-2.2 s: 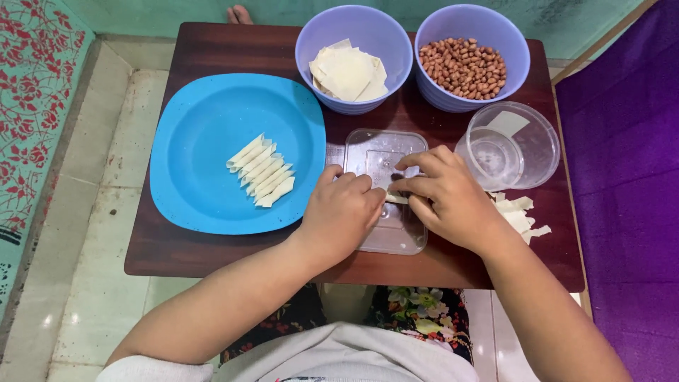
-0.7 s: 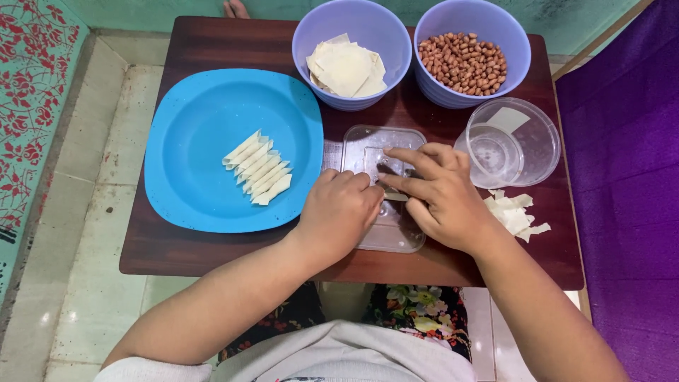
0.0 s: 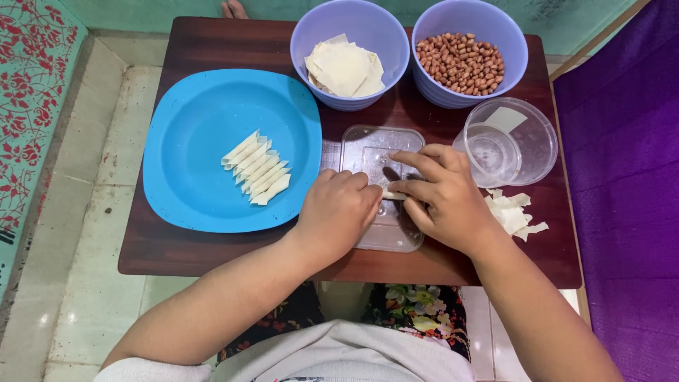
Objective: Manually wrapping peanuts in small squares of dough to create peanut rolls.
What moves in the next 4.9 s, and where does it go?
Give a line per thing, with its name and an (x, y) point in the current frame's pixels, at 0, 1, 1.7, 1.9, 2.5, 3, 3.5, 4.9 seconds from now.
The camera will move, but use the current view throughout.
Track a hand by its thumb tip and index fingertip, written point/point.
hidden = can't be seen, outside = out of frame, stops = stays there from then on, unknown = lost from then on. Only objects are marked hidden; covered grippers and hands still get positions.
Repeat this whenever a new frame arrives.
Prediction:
rolled dough wrapper: (392, 195) (391, 195) (389, 192) (386, 191) (387, 189) (389, 188) (387, 187) (377, 183)
left hand: (377, 190)/(373, 194) (379, 191)/(375, 192) (376, 192)/(378, 187) (377, 188)/(377, 186) (377, 186)/(376, 184) (376, 186)/(377, 182) (376, 186)/(377, 180) (388, 189)/(384, 185)
right hand: (408, 194)/(392, 190) (390, 200)/(385, 189) (388, 194)/(387, 186) (387, 193)/(387, 188) (387, 192)/(385, 185) (385, 192)/(386, 182) (386, 192)/(386, 183) (387, 179)/(386, 177)

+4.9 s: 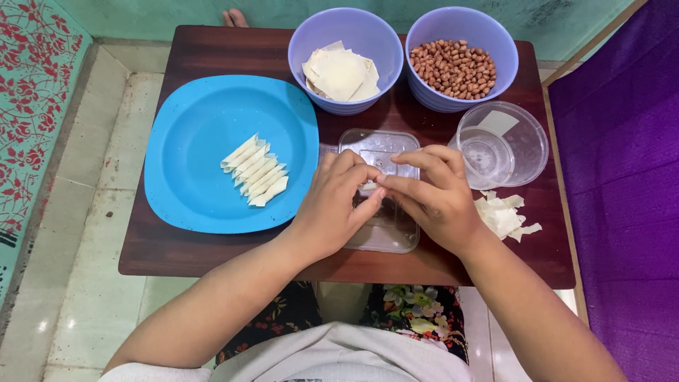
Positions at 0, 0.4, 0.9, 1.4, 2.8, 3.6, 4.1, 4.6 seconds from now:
rolled dough wrapper: (373, 186) (376, 184) (375, 182) (376, 182) (386, 179) (382, 179) stops
left hand: (384, 192)/(380, 188) (384, 189)/(381, 186) (384, 187)/(384, 185) (384, 185)/(382, 185) (385, 183)/(390, 176) (382, 183)/(383, 177) stops

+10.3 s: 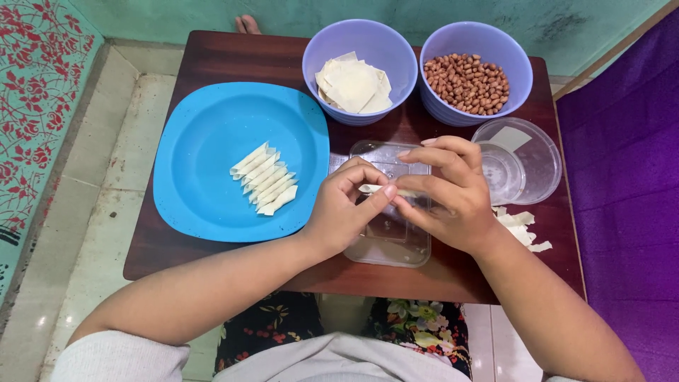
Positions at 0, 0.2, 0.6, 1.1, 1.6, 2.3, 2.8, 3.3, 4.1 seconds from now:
rolled dough wrapper: (390, 191) (391, 191) (390, 190) (393, 191) (394, 187) (390, 183) (298, 171) (235, 137) (234, 146)
left hand: (394, 190)/(390, 193) (394, 188)/(389, 191) (392, 187)/(389, 190) (391, 185)/(387, 193) (390, 184)/(389, 189) (389, 190)/(393, 170) (298, 178)/(300, 152) (225, 151)/(229, 136) (227, 156)/(225, 145)
right hand: (392, 187)/(395, 184) (391, 186)/(397, 183) (393, 186)/(396, 182) (390, 189)/(396, 181) (392, 186)/(395, 181) (391, 187)/(393, 177) (310, 172)/(311, 164) (247, 136)/(238, 130) (255, 137)/(239, 128)

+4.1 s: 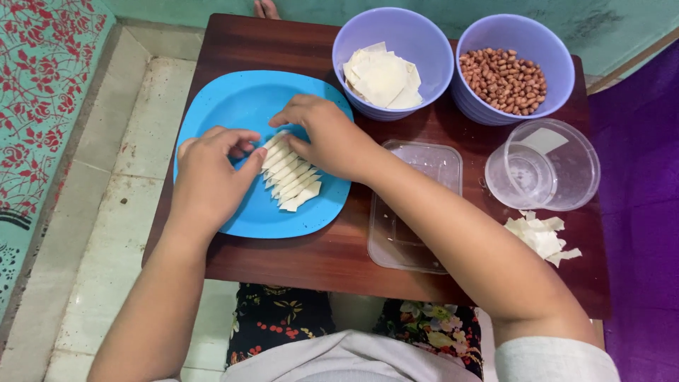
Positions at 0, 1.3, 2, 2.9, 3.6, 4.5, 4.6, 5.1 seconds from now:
rolled dough wrapper: (265, 144) hidden (291, 163) stops
square dough wrapper: hidden (407, 75) (436, 227) (432, 223) (432, 219) (437, 228) stops
left hand: (258, 155)/(256, 144) (395, 77)/(394, 73) (420, 222)/(421, 223) (420, 222)/(420, 212) (424, 228)/(424, 222) (515, 90)/(515, 89) (514, 87)/(510, 85) (516, 79)/(509, 81)
right hand: (290, 137)/(274, 127) (421, 85)/(420, 64) (451, 230)/(442, 221) (451, 227)/(444, 218) (446, 226)/(439, 218) (564, 104)/(550, 92) (560, 95)/(547, 86) (547, 104)/(540, 107)

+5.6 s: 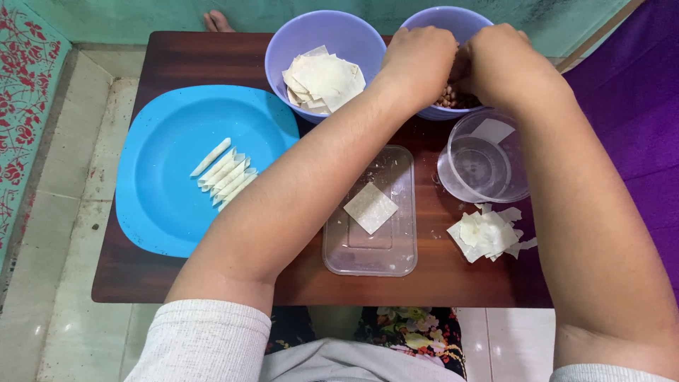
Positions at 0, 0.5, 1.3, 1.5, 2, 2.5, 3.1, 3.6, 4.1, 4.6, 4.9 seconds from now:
pinch of peanuts: hidden hidden (380, 191) (371, 201) (366, 209) (367, 212) (368, 214) (366, 215) hidden hidden hidden
left hand: (440, 65)/(437, 70) (451, 61)/(443, 66) (373, 199)/(378, 189) (357, 215)/(371, 206) (357, 220)/(359, 215) (355, 219)/(358, 213) (359, 217)/(359, 210) (356, 216)/(362, 209) (359, 217)/(365, 216) (358, 226)/(362, 221) (359, 220)/(363, 221)
right hand: (473, 87)/(459, 75) (467, 79)/(464, 61) (392, 199)/(381, 178) (379, 209)/(369, 200) (373, 214)/(366, 205) (375, 223)/(371, 213) (376, 220)/(373, 211) (372, 221)/(368, 213) (374, 229)/(378, 222) stops

